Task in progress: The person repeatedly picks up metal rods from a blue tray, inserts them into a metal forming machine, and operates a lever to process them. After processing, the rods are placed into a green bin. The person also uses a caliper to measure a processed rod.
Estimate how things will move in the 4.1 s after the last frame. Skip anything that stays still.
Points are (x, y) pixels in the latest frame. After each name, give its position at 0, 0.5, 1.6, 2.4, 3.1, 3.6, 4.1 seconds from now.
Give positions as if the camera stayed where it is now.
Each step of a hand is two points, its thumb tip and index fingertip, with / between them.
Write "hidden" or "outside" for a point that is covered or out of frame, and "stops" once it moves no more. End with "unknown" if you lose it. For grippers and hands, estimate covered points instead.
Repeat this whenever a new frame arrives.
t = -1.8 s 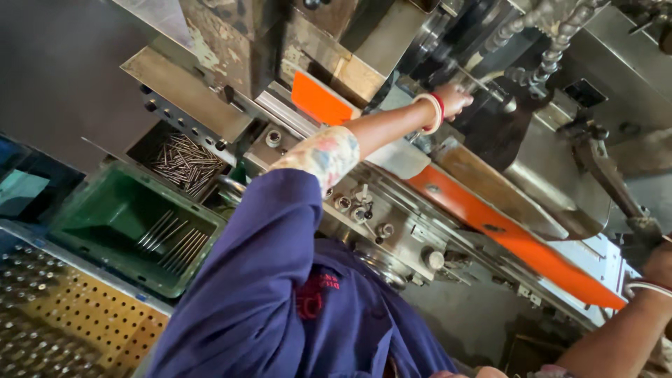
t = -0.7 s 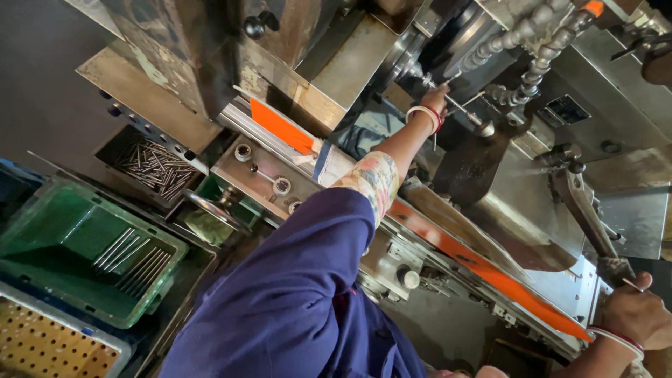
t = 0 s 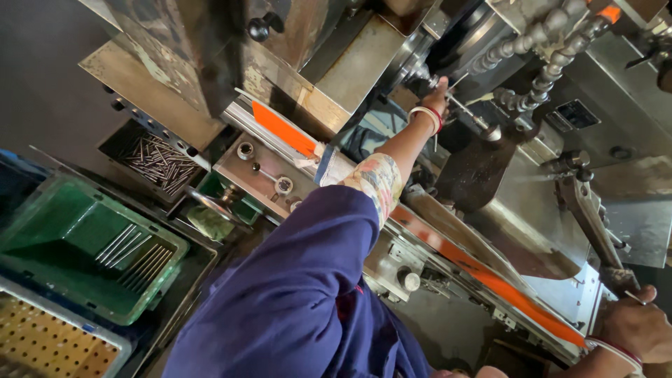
slim steel key wrench: (635, 297) (616, 295) hidden hidden hidden hidden hidden
thin steel rod: (460, 106) (454, 108) hidden hidden hidden hidden (181, 178)
thin steel rod: (437, 138) (446, 138) (451, 110) (458, 104) (466, 109) (455, 121) (455, 121)
small steel driving clamp: (434, 81) (435, 83) hidden hidden hidden (445, 89) (171, 99)
left hand: (451, 59)/(459, 83) (444, 66)/(445, 69) (441, 75)/(443, 82) (440, 73)/(440, 76) (436, 71)/(441, 72) (470, 92)/(477, 82) (192, 115)/(169, 94)
right hand: (651, 295)/(638, 316) (634, 297)/(627, 325) (646, 297)/(638, 304) (633, 301)/(620, 319) (624, 303)/(634, 317) (490, 302)/(525, 302) (245, 187)/(250, 156)

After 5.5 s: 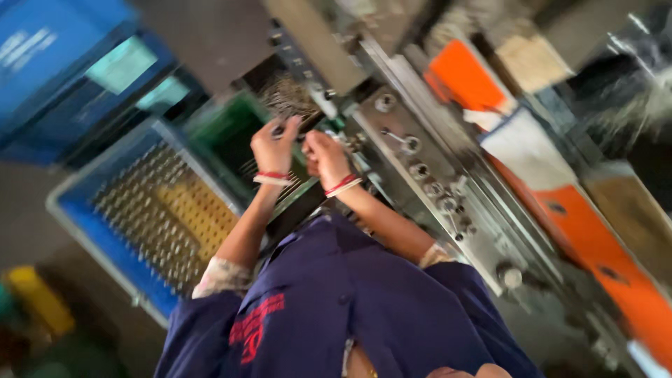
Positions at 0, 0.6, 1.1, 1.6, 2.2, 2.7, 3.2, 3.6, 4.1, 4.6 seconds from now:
slim steel key wrench: hidden (279, 129) (263, 120) (271, 157) (292, 148) (272, 147) (291, 173) (319, 179) (323, 166) (305, 187)
thin steel rod: hidden hidden hidden hidden hidden (251, 148) (260, 167) (267, 182) (276, 203) hidden
small steel driving clamp: (279, 130) (248, 128) (209, 133) hidden hidden (250, 132) (288, 132) (283, 163) (305, 161) (303, 163)
left hand: (294, 118)/(289, 130) (261, 115)/(258, 126) (206, 122)/(216, 136) (173, 169)/(169, 182) (178, 158)/(174, 167) (243, 130)/(254, 142) (276, 127)/(287, 134) (303, 158)/(296, 155) (304, 158)/(306, 175) (306, 160)/(298, 182)
right hand: (312, 136)/(311, 153) (287, 125)/(289, 142) (258, 129)/(262, 134) (279, 153)/(271, 144) (283, 158)/(281, 148) (293, 153)/(304, 157) (300, 190)/(309, 182) (321, 185)/(320, 185) (311, 189)/(307, 181) (309, 198)/(316, 199)

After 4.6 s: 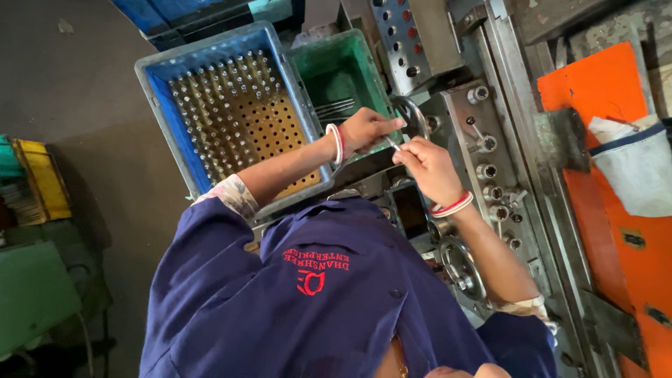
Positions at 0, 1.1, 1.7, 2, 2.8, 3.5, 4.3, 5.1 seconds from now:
slim steel key wrench: (396, 146) (449, 302) outside outside outside outside outside outside
thin steel rod: hidden (332, 141) (562, 157) outside outside outside outside outside
left hand: (403, 121)/(381, 141) (336, 94)/(340, 97) outside outside outside outside outside outside
right hand: (396, 158)/(401, 161) (431, 286)/(430, 294) outside outside unknown

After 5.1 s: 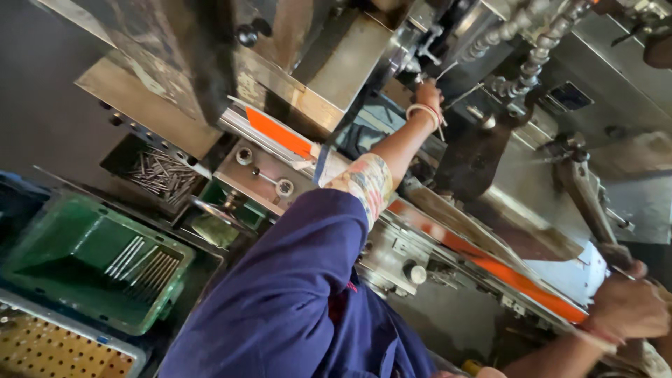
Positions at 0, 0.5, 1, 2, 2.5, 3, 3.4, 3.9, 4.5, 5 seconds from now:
slim steel key wrench: (624, 273) hidden hidden hidden hidden (154, 198) (141, 197) (99, 212) (137, 238) (154, 229)
thin steel rod: hidden hidden hidden hidden (136, 201) (107, 234) (86, 259) (61, 288) hidden hidden
thin steel rod: (440, 128) (429, 106) (451, 93) (418, 117) (418, 117) hidden hidden hidden hidden hidden
small steel driving clamp: hidden (423, 79) (426, 79) (417, 74) (410, 70) hidden hidden hidden hidden hidden
small steel driving clamp: (422, 80) hidden hidden (458, 80) (273, 146) (119, 200) (90, 210) (66, 213) hidden hidden
left hand: (435, 69)/(439, 73) (426, 68)/(423, 84) (431, 65)/(433, 68) (460, 99)/(460, 93) (137, 129)/(143, 131) (136, 184)/(144, 191) (106, 192)/(110, 201) (65, 205)/(83, 218) (22, 306)/(19, 312) (2, 284)/(5, 299)

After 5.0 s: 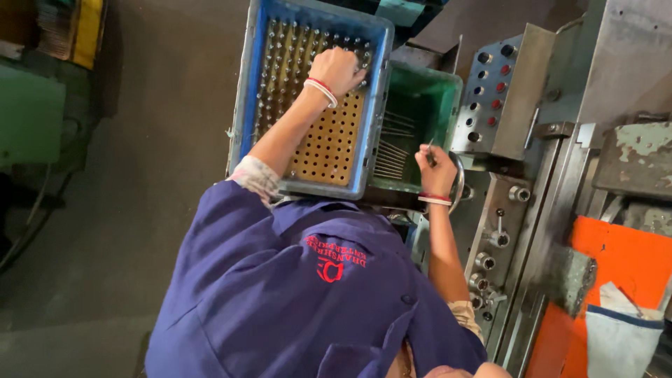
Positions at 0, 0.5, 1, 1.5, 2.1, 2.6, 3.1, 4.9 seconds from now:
slim steel key wrench: (430, 155) (431, 144) (440, 176) (463, 195) (471, 198) (457, 210) (426, 342) hidden
thin steel rod: hidden (404, 114) hidden hidden (376, 182) (437, 209) (376, 148) hidden
small steel driving clamp: hidden (415, 101) (450, 145) (444, 168) (445, 180) (467, 188) hidden hidden
left hand: (364, 71)/(349, 75) (413, 97)/(408, 115) (446, 139)/(449, 151) (460, 181)/(458, 165) (450, 181)/(435, 186) (485, 201)/(464, 200) (406, 110)/(401, 115) outside
right hand: (416, 152)/(423, 145) (446, 165)/(440, 171) (441, 197)/(446, 204) (441, 207)/(434, 211) (436, 205)/(441, 203) (446, 213)/(438, 222) (430, 335)/(414, 342) outside

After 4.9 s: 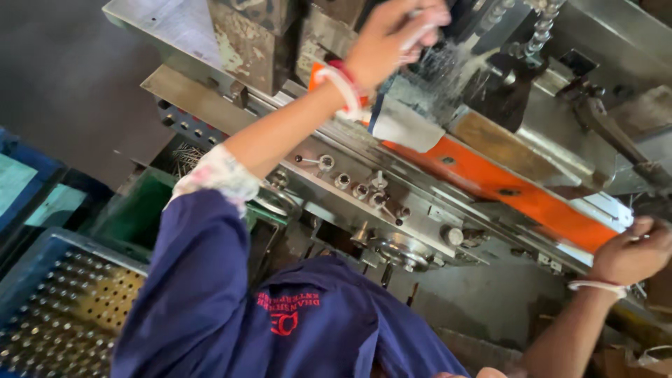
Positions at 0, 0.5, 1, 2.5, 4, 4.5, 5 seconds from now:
long metal tailstock lever: (628, 147) (627, 153) hidden (624, 164) (628, 158) (629, 158) (619, 167)
slim steel key wrench: hidden hidden hidden (666, 209) outside outside (654, 215)
thin steel rod: hidden hidden hidden (454, 106) (462, 97) (462, 73) (466, 68)
left hand: (433, 21)/(439, 23) (482, 69)/(478, 70) (459, 113)/(454, 118) (471, 44)/(470, 52) (456, 54)/(454, 60) (447, 49)/(444, 50) (450, 47)/(444, 45)
right hand: (642, 228)/(632, 231) outside/(668, 181) unknown

